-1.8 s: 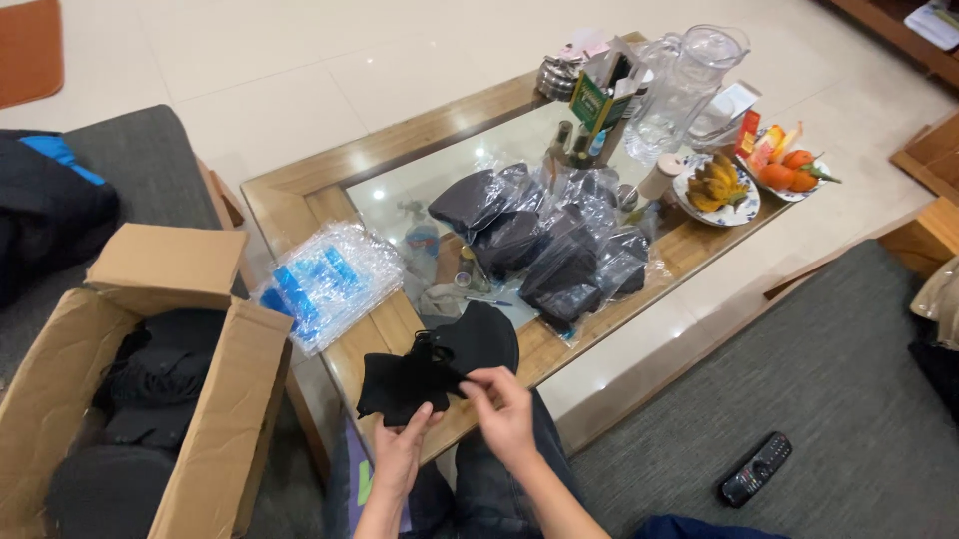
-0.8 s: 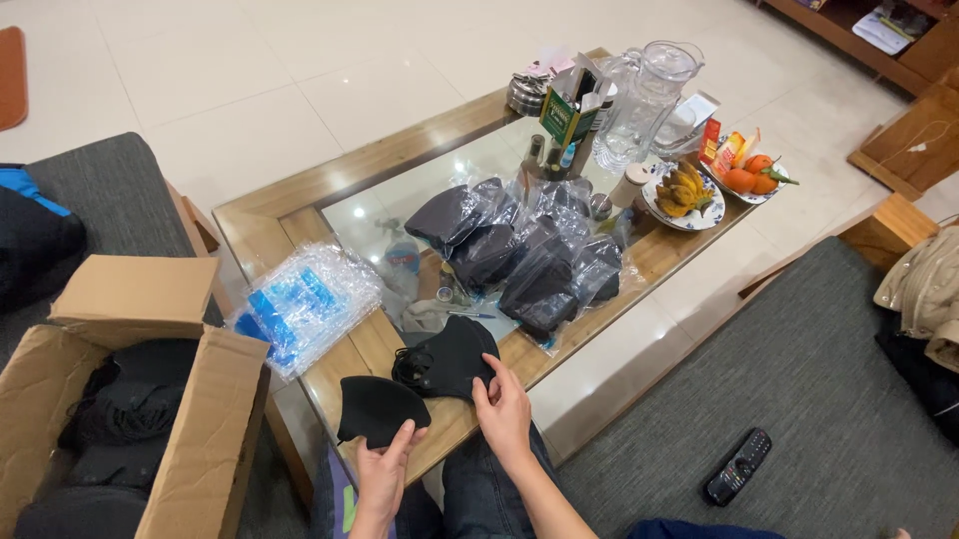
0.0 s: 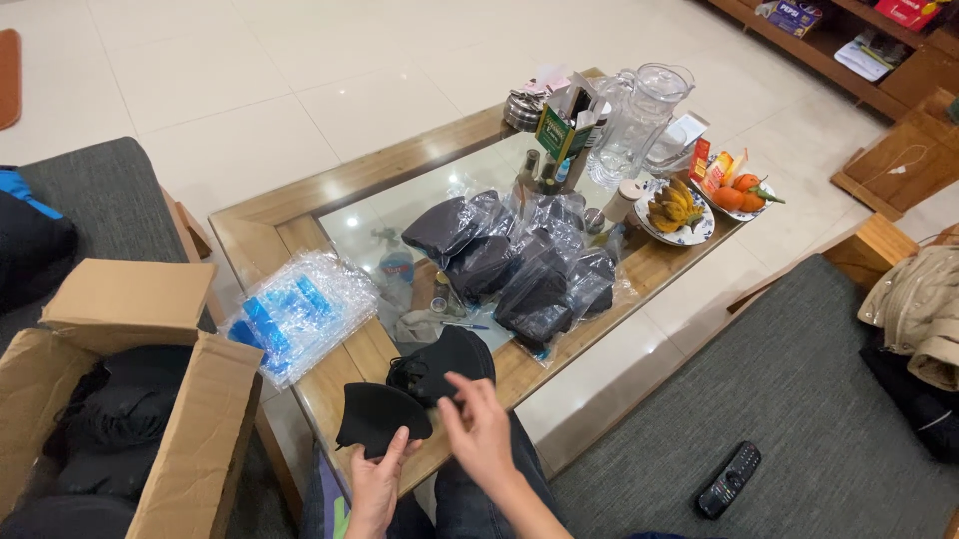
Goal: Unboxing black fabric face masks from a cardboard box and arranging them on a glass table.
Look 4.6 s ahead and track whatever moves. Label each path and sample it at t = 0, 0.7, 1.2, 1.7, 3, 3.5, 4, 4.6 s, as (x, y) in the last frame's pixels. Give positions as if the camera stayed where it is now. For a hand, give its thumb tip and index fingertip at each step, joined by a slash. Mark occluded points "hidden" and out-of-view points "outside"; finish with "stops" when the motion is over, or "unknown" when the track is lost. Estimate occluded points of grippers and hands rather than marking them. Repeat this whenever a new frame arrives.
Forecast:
black fabric face mask: (381, 415) (385, 407) (387, 405) (434, 367) (446, 368) stops
right hand: (444, 402)/(447, 375) (414, 433)/(416, 432) (425, 422)/(419, 419) (466, 389)/(467, 387) unknown

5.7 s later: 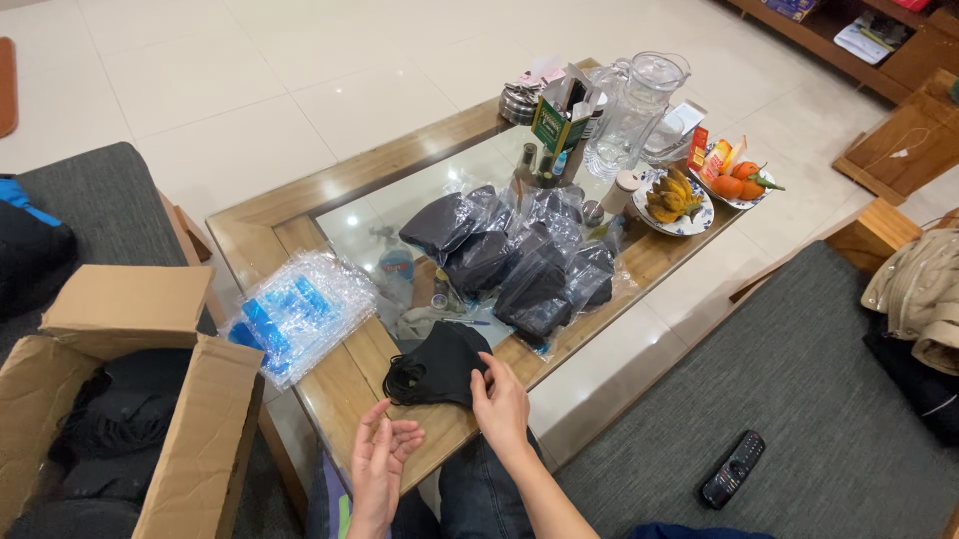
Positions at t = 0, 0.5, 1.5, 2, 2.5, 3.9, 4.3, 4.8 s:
stack of black fabric masks: (444, 365) (444, 364) (426, 403) (430, 406) stops
left hand: (386, 424)/(389, 403) (392, 415)/(391, 395) (418, 426)/(415, 370) (415, 434)/(429, 379) (414, 428)/(430, 379) (421, 433)/(429, 378) (431, 437)/(432, 378) (419, 433)/(428, 377)
right hand: (477, 372)/(478, 357) (458, 380)/(498, 339) (435, 415)/(437, 396) (451, 426)/(447, 380) (450, 419)/(444, 384) (446, 423)/(443, 391) stops

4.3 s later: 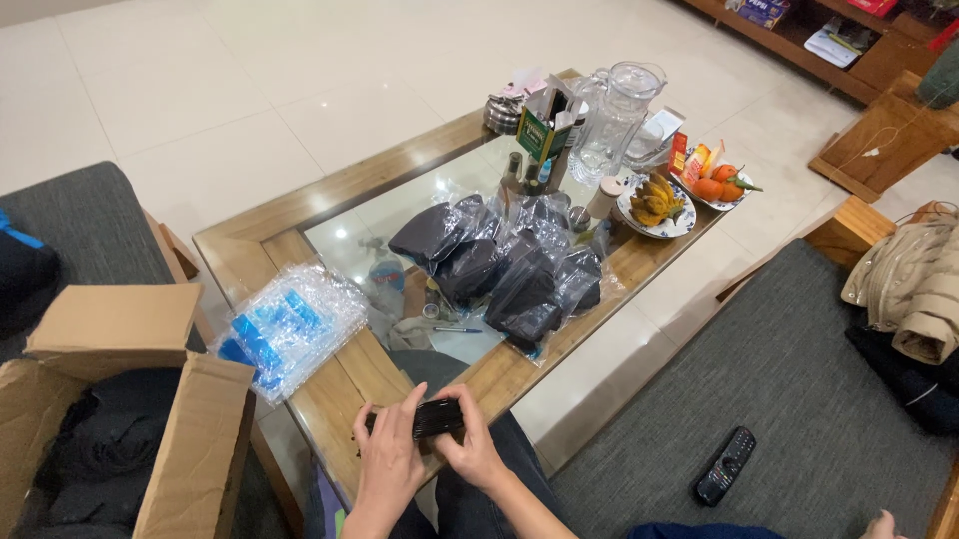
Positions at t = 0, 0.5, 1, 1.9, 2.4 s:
stack of black fabric masks: (429, 418) (430, 417) (428, 409) (409, 431) (408, 429)
left hand: (426, 447)/(425, 387) (413, 443)/(421, 386) (419, 433)/(400, 384) (389, 421)/(390, 404) (374, 420)/(384, 407)
right hand: (442, 436)/(438, 406) (442, 434)/(437, 404) (436, 421)/(440, 401) (419, 437)/(424, 401) (413, 443)/(412, 416)

